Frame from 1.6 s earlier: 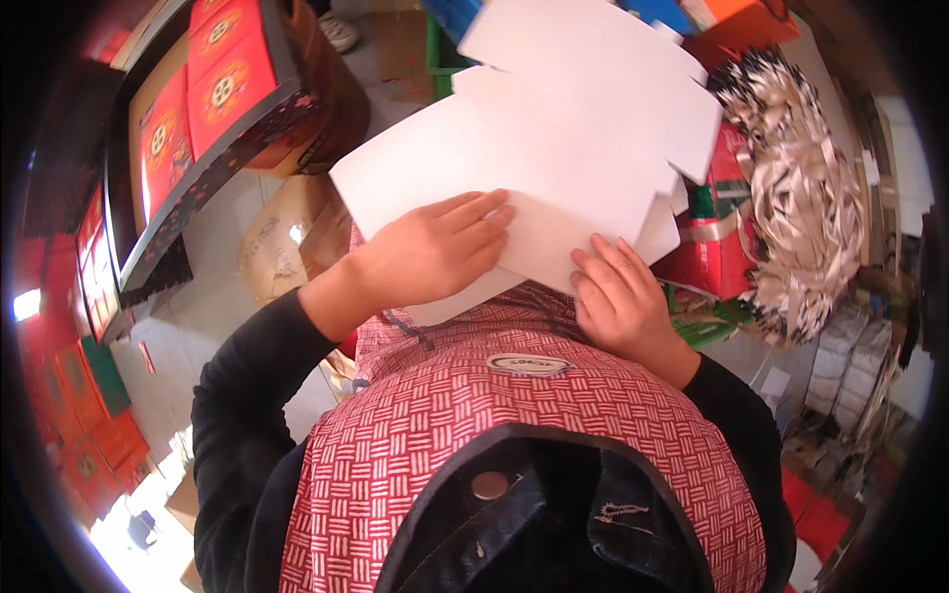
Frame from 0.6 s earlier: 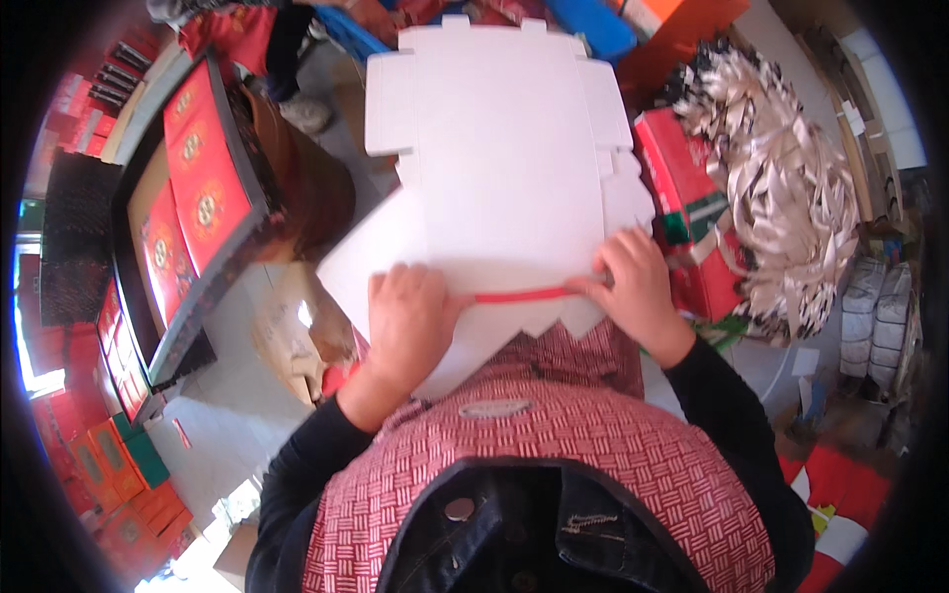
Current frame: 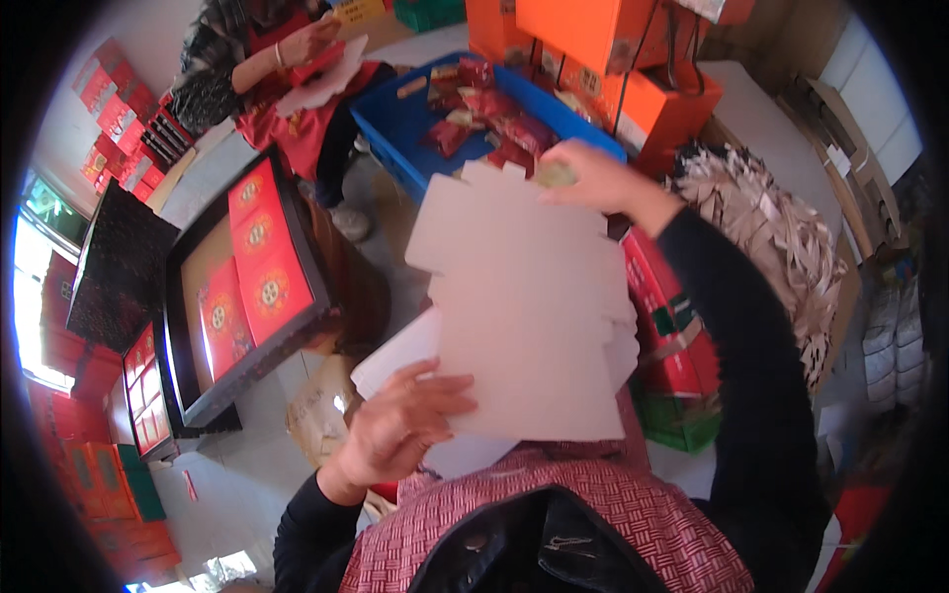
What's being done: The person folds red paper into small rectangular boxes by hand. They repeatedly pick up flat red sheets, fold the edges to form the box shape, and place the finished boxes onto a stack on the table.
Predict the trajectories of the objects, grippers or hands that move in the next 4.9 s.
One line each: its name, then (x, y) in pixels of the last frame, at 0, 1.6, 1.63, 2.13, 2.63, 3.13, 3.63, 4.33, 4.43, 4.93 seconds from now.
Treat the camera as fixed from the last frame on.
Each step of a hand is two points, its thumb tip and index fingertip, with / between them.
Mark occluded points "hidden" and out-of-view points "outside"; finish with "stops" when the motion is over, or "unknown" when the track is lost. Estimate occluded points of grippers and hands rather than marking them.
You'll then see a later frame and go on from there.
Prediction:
red paper box with white interior: (519, 304) (510, 390) (509, 390) (501, 387) (490, 393) (482, 385) (481, 387) (499, 258) (489, 261) (481, 264)
left hand: (450, 427)/(442, 428) (468, 377)/(478, 375) (467, 375)/(478, 373) (462, 382)/(473, 374) (452, 382)/(462, 374) (440, 353)/(457, 358) (445, 352)/(457, 359) (548, 404)/(545, 383) (543, 371)/(535, 348) (508, 319)/(496, 287)
right hand: (539, 197)/(541, 168) (492, 362)/(468, 347) (492, 360)/(468, 343) (486, 347)/(466, 332) (487, 360)/(465, 342) (508, 360)/(468, 341) (521, 381)/(469, 343) (551, 302)/(539, 285) (541, 311)/(533, 280) (540, 285)/(532, 259)

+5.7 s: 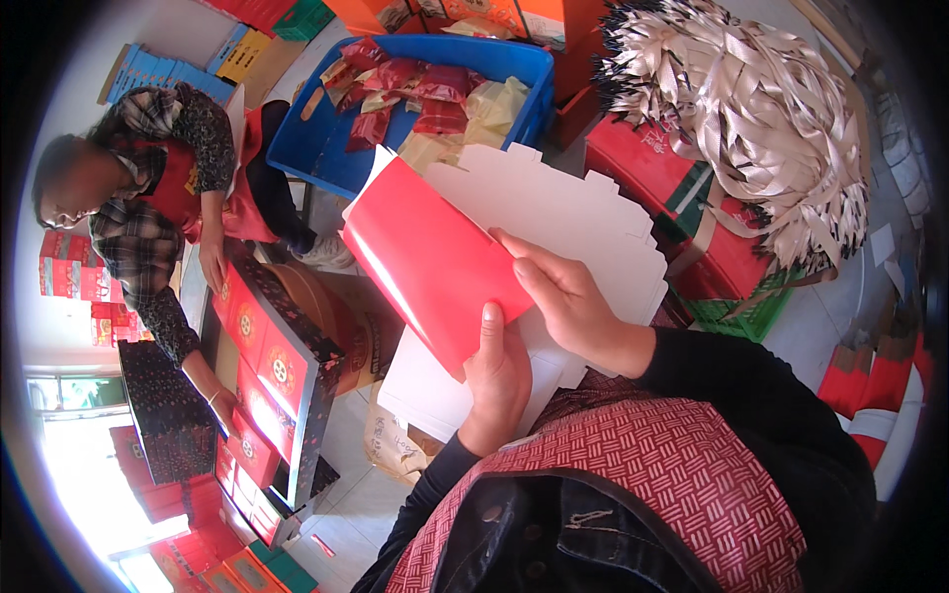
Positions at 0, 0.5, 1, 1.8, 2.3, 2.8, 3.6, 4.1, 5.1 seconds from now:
red paper box with white interior: (437, 267) (435, 260) (462, 269) (503, 338) (508, 294) (508, 269) (473, 304) stops
left hand: (492, 305)/(472, 274) (496, 307)/(476, 276) (519, 342)/(496, 294) (475, 350)/(397, 312) (469, 279)/(416, 235) (437, 228)/(432, 207) (404, 256)/(402, 246) (407, 257)/(384, 241) (403, 260)/(401, 244)
right hand: (518, 267)/(499, 234) (527, 291)/(504, 249) (457, 262)/(446, 211) (513, 328)/(497, 272) (538, 226)/(523, 167) (522, 197)/(489, 163) (403, 199)/(425, 213) (412, 225)/(414, 221) (433, 177)/(441, 178)

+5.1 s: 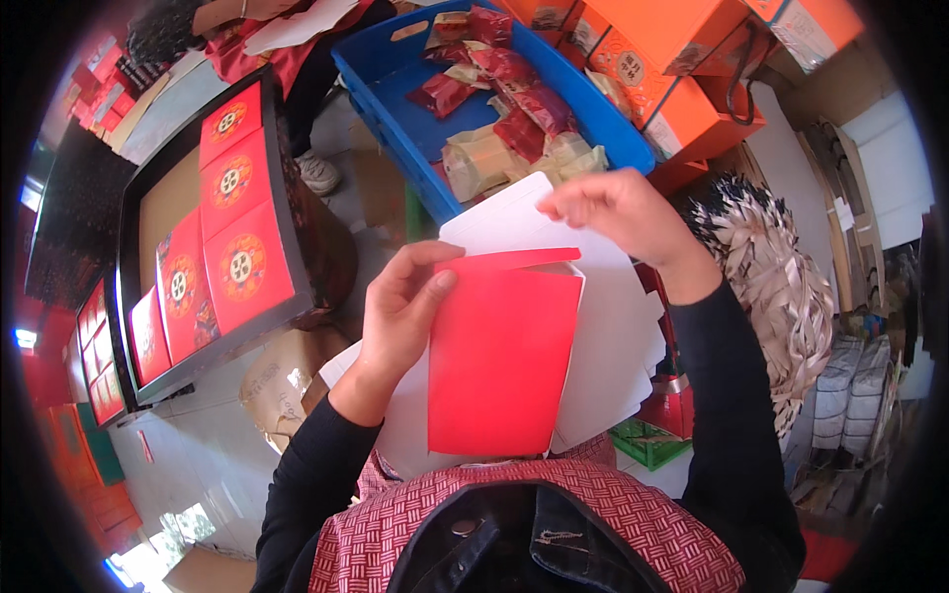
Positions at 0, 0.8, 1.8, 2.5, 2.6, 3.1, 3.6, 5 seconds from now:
red paper box with white interior: (501, 356) (500, 358) (494, 367) (465, 393) (420, 367) (435, 336) (427, 287) (516, 427)
wrapped mooncake packet: hidden hidden hidden hidden hidden (522, 97) (623, 119) hidden
left hand: (453, 274)/(458, 255) (448, 270)/(455, 260) (437, 271)/(445, 266) (414, 326)/(429, 278) (340, 297)/(355, 247) (354, 378)/(358, 344) (357, 367)/(373, 334) (433, 415)/(413, 348)
right hand: (551, 222)/(543, 221) (519, 256)/(516, 254) (551, 274)/(553, 278) (506, 304)/(490, 262) (535, 216)/(516, 189) (539, 117)/(547, 107) (652, 126)/(620, 79) (558, 411)/(614, 330)

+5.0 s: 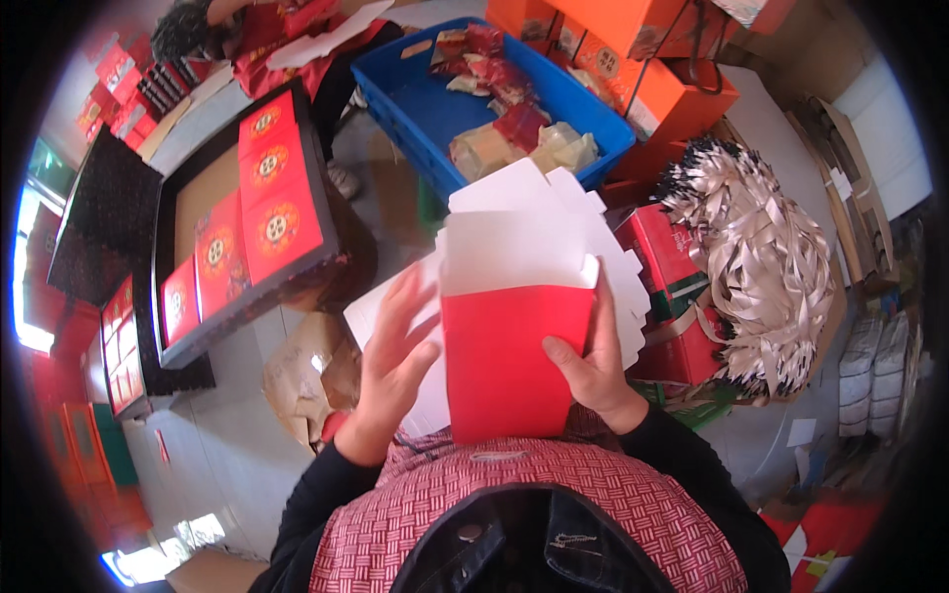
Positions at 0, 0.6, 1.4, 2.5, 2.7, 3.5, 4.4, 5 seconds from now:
red paper box with white interior: (513, 353) (472, 297) (457, 302) (428, 284) (433, 282) (467, 282) (442, 340) (382, 241)
left hand: (434, 335)/(417, 277) (434, 280)/(456, 266) (447, 268)/(465, 263) (462, 275)/(447, 246) (465, 275)/(459, 250) (459, 276)/(462, 262) (461, 282)/(466, 283) (340, 241)/(386, 225)
right hand: (551, 334)/(594, 256) (556, 279)/(548, 252) (539, 262)/(537, 237) (493, 259)/(474, 249) (493, 254)/(477, 249) (557, 257)/(544, 252) (557, 280)/(535, 253) (474, 270)/(457, 234)

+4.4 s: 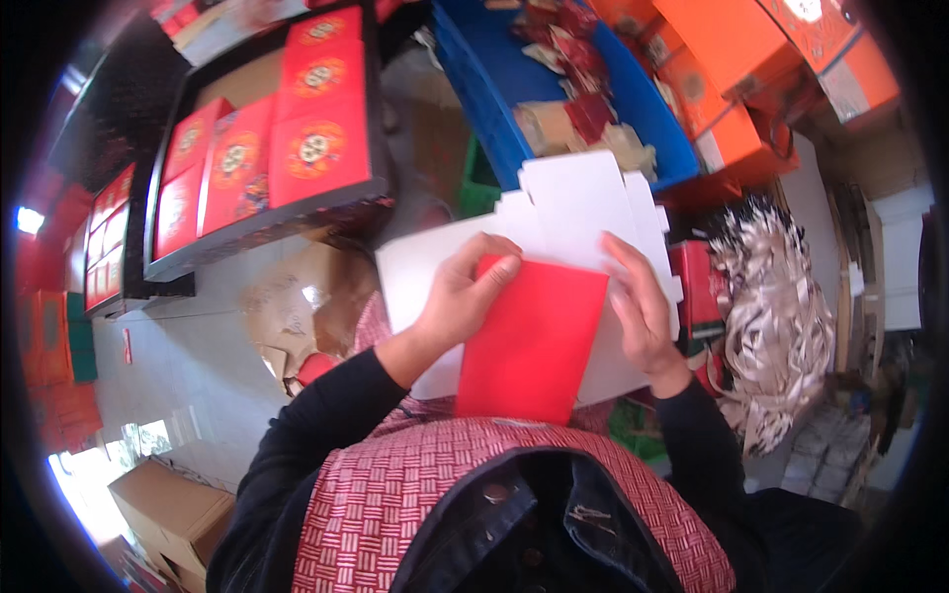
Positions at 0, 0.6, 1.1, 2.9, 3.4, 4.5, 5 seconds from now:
red paper box with white interior: (531, 341) (550, 165) (444, 117) (280, 65) (289, 68) (279, 57) (279, 57)
stack of flat white box blanks: (556, 230) (556, 230) (556, 230) (556, 230) (556, 230) (556, 230) (525, 271)
left hand: (517, 263)/(518, 264) (417, 184)/(465, 180) (350, 157)/(361, 146) (240, 69)/(233, 90) (266, 70)/(260, 57) (446, 260)/(444, 210) (469, 253)/(464, 257)
right hand: (611, 293)/(601, 260) (552, 263)/(540, 217) (563, 210)/(529, 204) (555, 242)/(532, 236) (554, 241)/(532, 240) (668, 591)/(628, 580) (545, 419)/(542, 391)

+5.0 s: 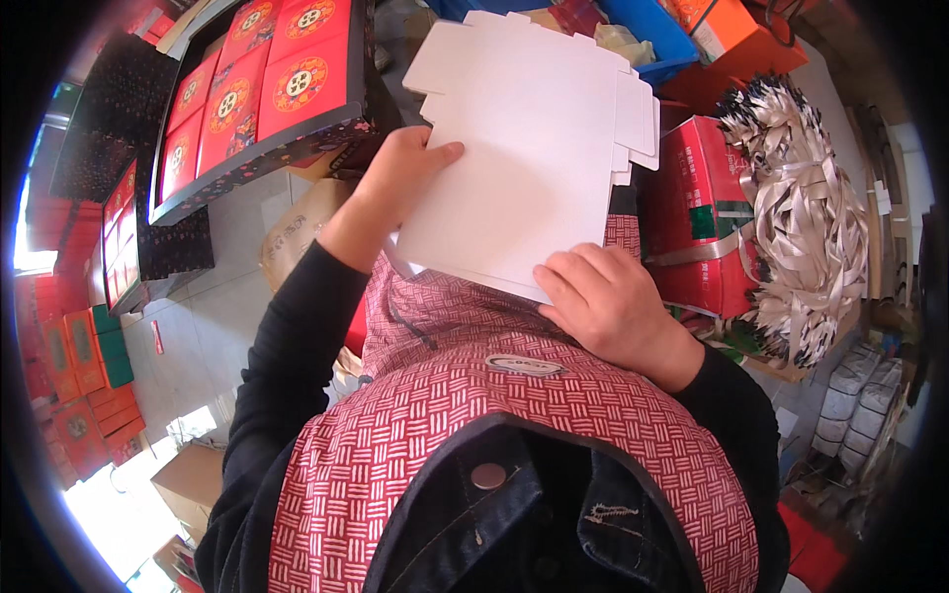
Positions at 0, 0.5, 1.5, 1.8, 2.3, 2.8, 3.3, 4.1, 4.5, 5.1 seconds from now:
stack of flat white box blanks: (519, 156) (528, 158) (533, 143) (525, 141) (540, 140) (541, 138) stops
left hand: (458, 145)/(455, 153) (456, 177)/(465, 171) (468, 270)/(472, 250) (466, 272)/(469, 254) (468, 252)/(481, 232) (471, 246)/(482, 228) (468, 251)/(496, 226) (483, 238)/(480, 234) (473, 237)/(463, 238) (459, 215)/(438, 220)
right hand: (560, 308)/(549, 271) (577, 298)/(575, 267) (576, 275)/(566, 253) (597, 266)/(597, 252) (601, 263)/(606, 248) (602, 258)/(608, 251) (604, 257)/(608, 249) (566, 252)/(575, 245) (608, 244)/(631, 249) (621, 221)/(640, 226)

